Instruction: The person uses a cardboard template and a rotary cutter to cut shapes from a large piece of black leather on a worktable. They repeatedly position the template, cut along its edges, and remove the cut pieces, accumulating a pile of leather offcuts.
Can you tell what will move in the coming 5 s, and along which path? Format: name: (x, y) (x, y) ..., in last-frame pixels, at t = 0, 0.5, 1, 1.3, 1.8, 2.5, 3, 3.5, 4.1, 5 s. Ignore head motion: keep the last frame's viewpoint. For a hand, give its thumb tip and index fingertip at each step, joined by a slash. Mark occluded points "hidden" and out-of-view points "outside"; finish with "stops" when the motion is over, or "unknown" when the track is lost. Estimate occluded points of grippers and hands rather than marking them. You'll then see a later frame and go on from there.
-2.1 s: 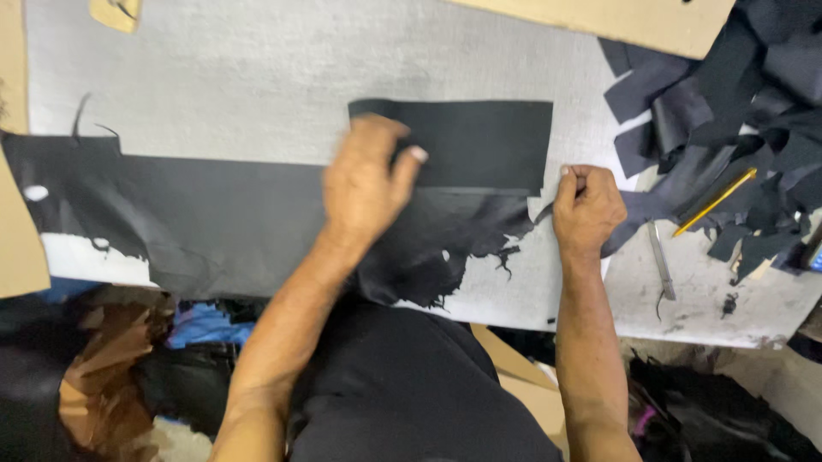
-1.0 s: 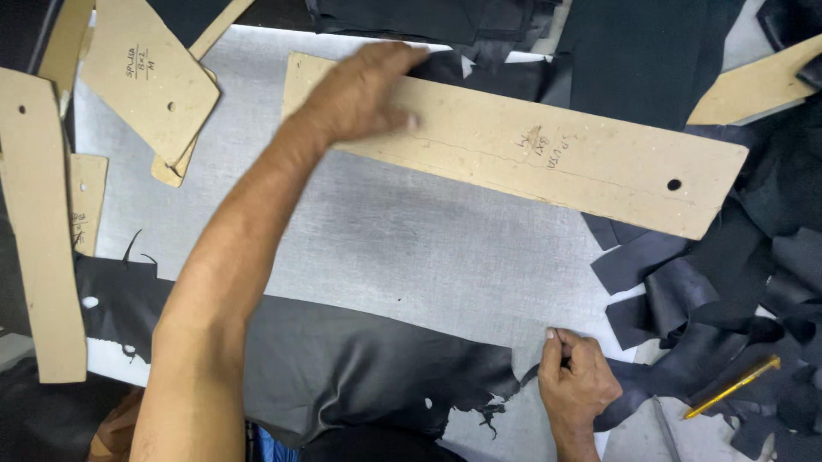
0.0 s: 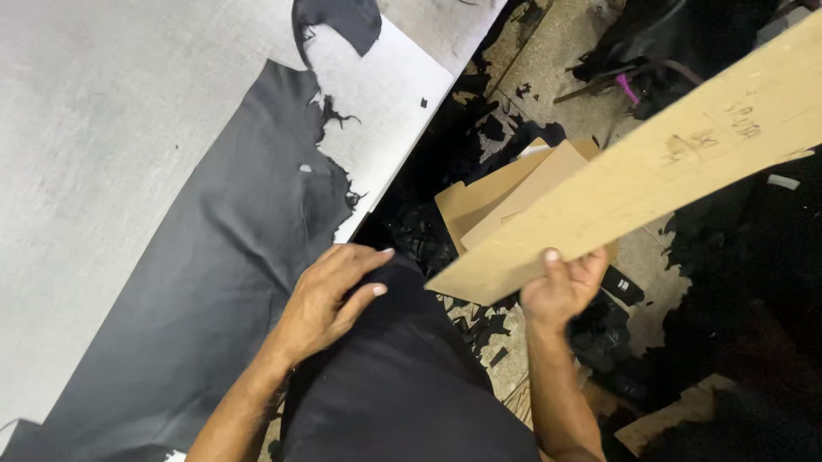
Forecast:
long cardboard template with handwriting: (668, 160) (557, 280) stops
large ragged black leather sheet: (199, 276) (248, 223) (307, 226) (301, 203) (302, 182) (299, 236) stops
long plain curved cardboard template: outside outside outside outside outside outside outside (6, 248) outside (262, 167)
left hand: (381, 284)/(385, 246) (98, 299)/(71, 289) (122, 262)/(93, 278) (104, 271)/(97, 279) (264, 187)/(195, 183) (225, 197)/(171, 166) (148, 228)/(93, 212) (108, 280)/(40, 294) outside (249, 224)/(228, 186)
right hand: (551, 253)/(582, 232) (525, 262)/(551, 243) (471, 93)/(486, 56) (466, 59)/(473, 49) (473, 38)/(461, 26) (396, 92)/(401, 47) (217, 207)/(203, 149) (225, 192)/(211, 139) (191, 271)/(168, 214) (429, 124)/(424, 100)

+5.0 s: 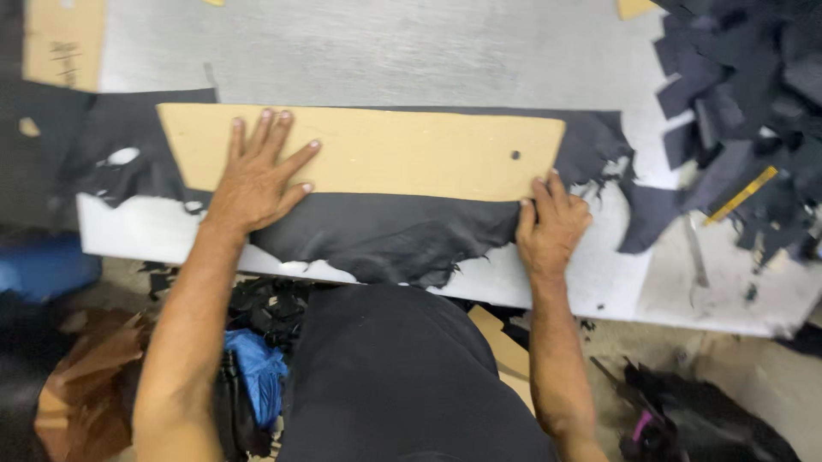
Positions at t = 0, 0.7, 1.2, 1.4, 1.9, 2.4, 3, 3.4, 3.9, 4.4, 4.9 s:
long plain curved cardboard template: (366, 151) (360, 142) (334, 153) (333, 157) (363, 154) stops
slim metal cutting knife: (695, 250) (695, 250) (695, 250) (695, 250) (662, 216) (695, 201) (123, 102) (279, 106) (616, 118) (582, 127) (615, 232)
small jagged black leather offcut: hidden hidden hidden hidden hidden hidden hidden hidden hidden (610, 126) (600, 174)
left hand: (314, 188)/(319, 142) (196, 186)/(179, 165) (180, 209)/(166, 187) (178, 215)/(165, 191) (139, 225)/(125, 198) (277, 183)/(231, 140) (292, 179)/(209, 127) (272, 183)/(170, 126) (315, 181)/(264, 119) (537, 170)/(556, 118) (536, 165)/(556, 114)
right hand: (527, 207)/(538, 186) (530, 208)/(539, 184) (501, 199)/(514, 176) (497, 199)/(510, 175) (658, 220)/(674, 201) (658, 213)/(668, 190) (221, 103)/(195, 96) (355, 134)/(326, 111) (615, 142)/(619, 128) (568, 162)/(571, 147) (615, 230)/(620, 229)

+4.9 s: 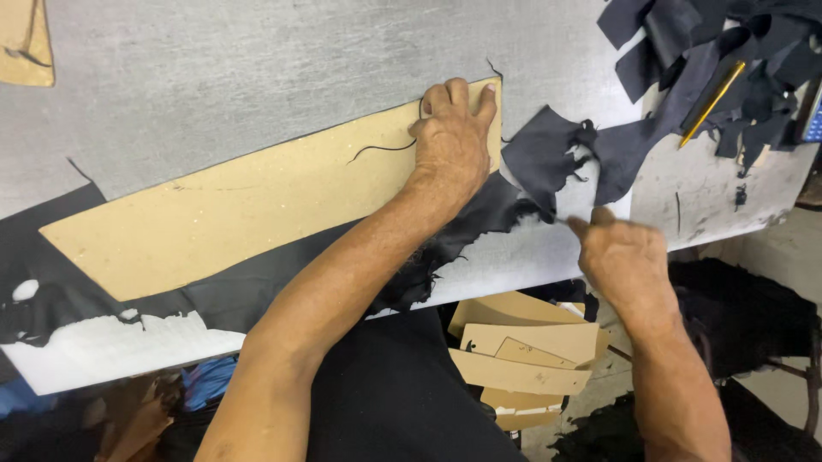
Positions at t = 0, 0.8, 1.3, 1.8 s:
slim metal cutting knife: (568, 223) (643, 273) (659, 282) (530, 234)
small jagged black leather offcut: (546, 154) (646, 261) stops
left hand: (473, 150)/(487, 84) (500, 223)/(507, 161) (486, 325)/(499, 292) (388, 264)/(391, 243)
right hand: (572, 214)/(579, 211) (640, 280)/(627, 287) (649, 285)/(635, 293) (528, 248)/(536, 213)

